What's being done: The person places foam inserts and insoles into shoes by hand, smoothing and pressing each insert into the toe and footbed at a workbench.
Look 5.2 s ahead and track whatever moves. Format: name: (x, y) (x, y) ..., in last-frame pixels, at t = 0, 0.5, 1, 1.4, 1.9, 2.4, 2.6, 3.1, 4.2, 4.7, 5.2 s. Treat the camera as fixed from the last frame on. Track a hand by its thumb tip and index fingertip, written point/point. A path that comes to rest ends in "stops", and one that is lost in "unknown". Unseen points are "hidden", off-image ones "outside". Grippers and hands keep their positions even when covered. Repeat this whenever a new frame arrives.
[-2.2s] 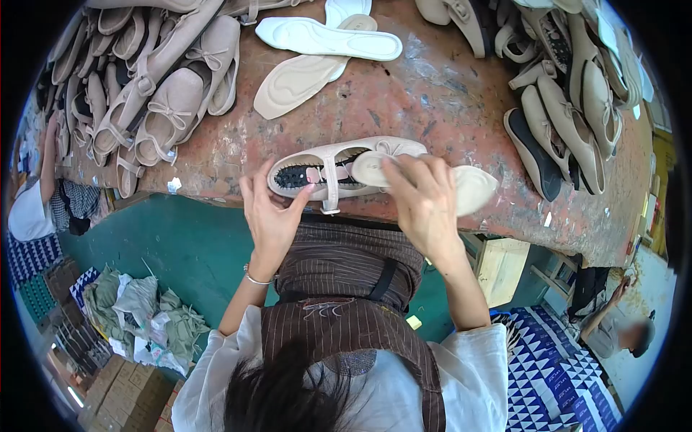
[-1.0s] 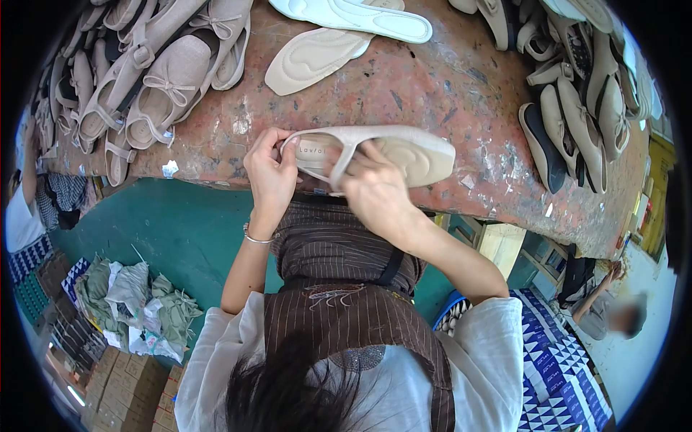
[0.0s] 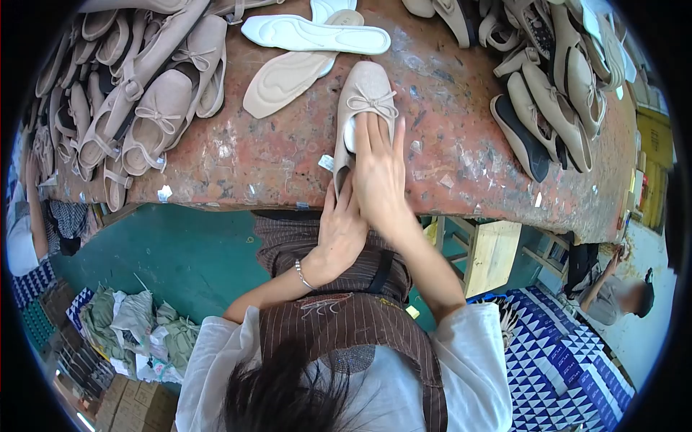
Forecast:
beige bow flat shoe: (362, 130) (366, 131) (363, 123) (303, 119) hidden hidden hidden hidden hidden hidden hidden
beige bow flat shoe: (446, 15) (446, 15) (446, 15) (446, 15) (446, 15) outside (412, 106) (343, 168) (341, 165) (360, 158) (385, 143)
beige and white foam insole: (316, 36) (316, 36) (316, 36) (316, 36) (340, 49) (525, 217) (502, 210) (414, 192) (352, 177) (367, 158) (382, 174)
left hand: (368, 213)/(370, 181) (365, 215)/(367, 181) (368, 207)/(366, 182) (297, 198)/(292, 181) unknown
right hand: (363, 150)/(365, 111) (365, 150)/(371, 115) (359, 123)/(364, 116) (373, 96)/(359, 99) (349, 63)/(348, 41) (530, 222)/(525, 201) (526, 196)/(513, 176) (396, 206)/(388, 188) (314, 196)/(296, 175) (375, 140)/(379, 124) (388, 184)/(386, 156)

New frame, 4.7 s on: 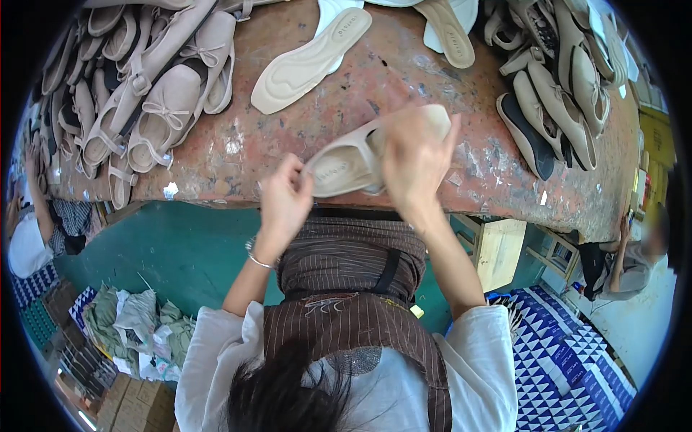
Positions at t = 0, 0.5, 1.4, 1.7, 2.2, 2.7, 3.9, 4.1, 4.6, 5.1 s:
beige bow flat shoe: (370, 154) (394, 140) (398, 134) (397, 134) outside hidden hidden hidden hidden hidden
beige and white foam insole: (376, 154) (392, 170) hidden hidden hidden hidden hidden hidden hidden hidden
beige bow flat shoe: hidden hidden hidden outside outside outside (326, 57) (326, 57) (326, 57) (314, 106)
beige and white foam insole: (448, 30) (448, 30) (448, 30) (448, 30) (438, 12) (407, 41) (493, 110) (475, 117) (588, 196) (431, 124)
beige and white foam insole: hidden hidden hidden outside outside (389, 17) (444, 128) stops
beige and white foam insole: hidden hidden hidden outside outside (447, 23) (524, 95) (500, 92) (403, 5) (386, 33)
left hand: (307, 173)/(302, 176) (374, 227)/(381, 200) (382, 223)/(387, 194) (381, 217)/(385, 191) (167, 112)/(165, 98) outside (481, 18)/(516, 60) (489, 21)/(517, 70) (435, 23)/outside (258, 112)/(277, 82)
right hand: (385, 137)/(389, 121) (397, 181)/(396, 153) (395, 148)/(400, 127) (394, 129)/(396, 123) (474, 38)/(477, 22) (442, 56)/(448, 52) (516, 158)/(526, 114) (503, 158)/(510, 110) (570, 234)/(574, 224) (461, 102)/(447, 101)

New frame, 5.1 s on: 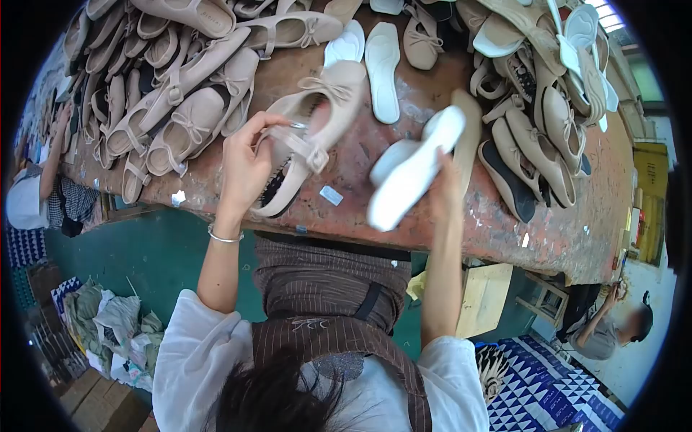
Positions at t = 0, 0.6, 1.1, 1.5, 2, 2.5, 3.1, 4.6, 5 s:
beige bow flat shoe: (308, 138) (338, 186) (331, 177) (327, 175) (328, 178) (341, 174) (359, 172) (320, 132) hidden
beige and white foam insole: (417, 170) (436, 221) (353, 190) (344, 194) (346, 199) (349, 176) (352, 183) hidden hidden
beige and white foam insole: (391, 162) (391, 162) (391, 162) (391, 162) (391, 162) (391, 162) (391, 162) (391, 162) (455, 177)
left hand: (267, 141)/(285, 118) (293, 200)/(269, 175) (300, 208)/(279, 171) (299, 204)/(280, 170) (277, 177)/(277, 178) (290, 200)/(287, 202) (352, 248)/(357, 224) (276, 218)/(274, 202) unknown
right hand: (441, 148)/(429, 147) (435, 214)/(435, 189) (333, 201)/(329, 194) (319, 204)/(318, 200) (306, 211)/(293, 196) (355, 178)/(357, 161) (358, 187)/(361, 161) (417, 168)/(413, 146) (428, 171)/(440, 151)

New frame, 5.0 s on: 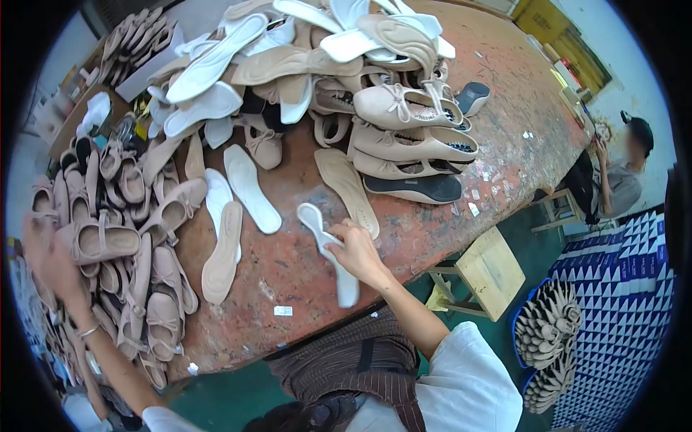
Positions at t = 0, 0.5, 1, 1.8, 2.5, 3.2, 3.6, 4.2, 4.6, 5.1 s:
beige bow flat shoe: (405, 106) (403, 121) (276, 311) (273, 308) (278, 311) (277, 292) (281, 282) (279, 277) stops
beige and white foam insole: (330, 252) (394, 274) (348, 281) (276, 311) (284, 315) (269, 293) (274, 280) (278, 302) (274, 279) hidden
left hand: (50, 226)/(35, 213) (387, 164)/(391, 152) (299, 319)/(283, 305) (260, 333)/(230, 318) (236, 317)/(236, 318) (299, 336)/(281, 328) (316, 324)/(294, 302) (317, 329)/(306, 308) (312, 329)/(300, 311) (315, 332)/(309, 313)
right hand: (329, 246)/(327, 223) (407, 267)/(392, 241) (355, 294)/(343, 268) (263, 324)/(254, 322) (263, 335)/(249, 326) (266, 268)/(265, 238) (264, 255)/(268, 249) (289, 310)/(268, 289) (281, 294)/(267, 274) (271, 288)/(264, 269)

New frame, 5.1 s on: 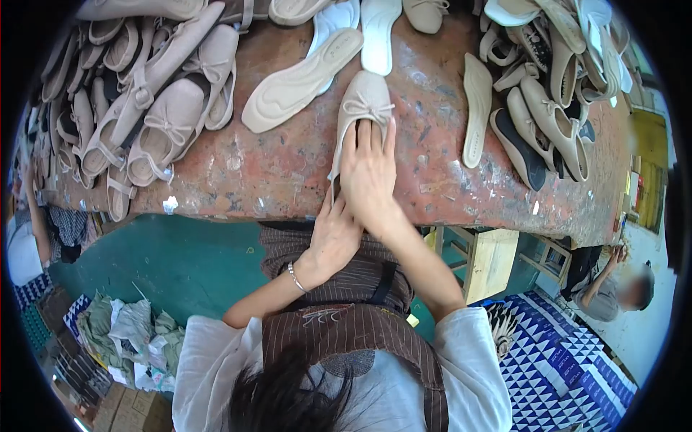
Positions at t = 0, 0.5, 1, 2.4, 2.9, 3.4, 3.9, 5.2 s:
beige bow flat shoe: (362, 135) (341, 136) hidden hidden hidden hidden hidden hidden
beige bow flat shoe: (556, 126) (556, 126) (556, 126) (342, 177) (343, 176) (343, 180) (378, 163) (375, 147)
beige and white foam insole: (476, 110) (476, 110) (474, 130) (368, 176) (351, 181) (351, 183) (382, 177) hidden
left hand: (358, 223)/(363, 199) (336, 209)/(333, 184) (535, 20)/outside (307, 199)/(275, 161) (296, 174)/(279, 161) (277, 165)/(276, 167) (365, 229)/(352, 233) (372, 235)/(375, 210)
right hand: (350, 147)/(358, 121) (365, 155)/(349, 133) (464, 153)/(488, 126) (344, 195)/(341, 191) (323, 194)/(317, 185) (342, 211)/(337, 191) (389, 169)/(397, 150) (375, 153)/(381, 133)

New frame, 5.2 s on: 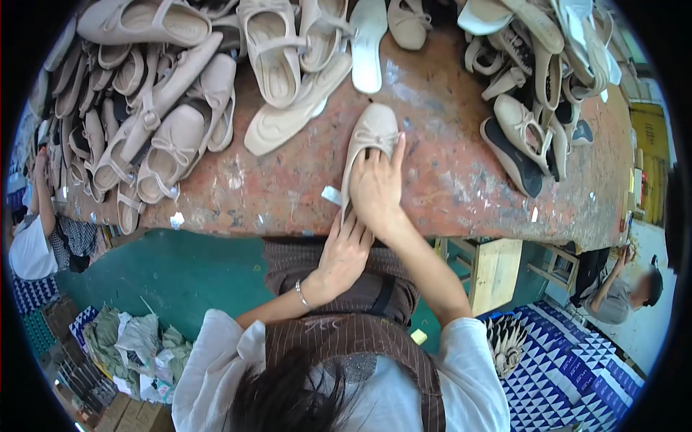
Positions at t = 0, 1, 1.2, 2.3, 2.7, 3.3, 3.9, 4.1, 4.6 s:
beige bow flat shoe: (368, 164) (92, 28) hidden hidden hidden hidden hidden hidden hidden
beige bow flat shoe: (409, 24) (409, 24) (409, 24) (352, 181) (330, 189) (337, 198) (346, 195) stops
beige and white foam insole: (368, 43) (368, 43) (368, 39) (426, 263) (420, 201) (382, 188) (342, 191) stops
left hand: (366, 248)/(368, 224) (87, 144)/(81, 131) unknown
right hand: (365, 169)/(370, 150) (404, 86)/(391, 56) (375, 78)/(353, 53) (432, 264)/(406, 250) (408, 222)/(409, 193) (379, 211)/(372, 202) (330, 209)/(320, 198) (328, 214)/(316, 198) (345, 218)/(334, 203)

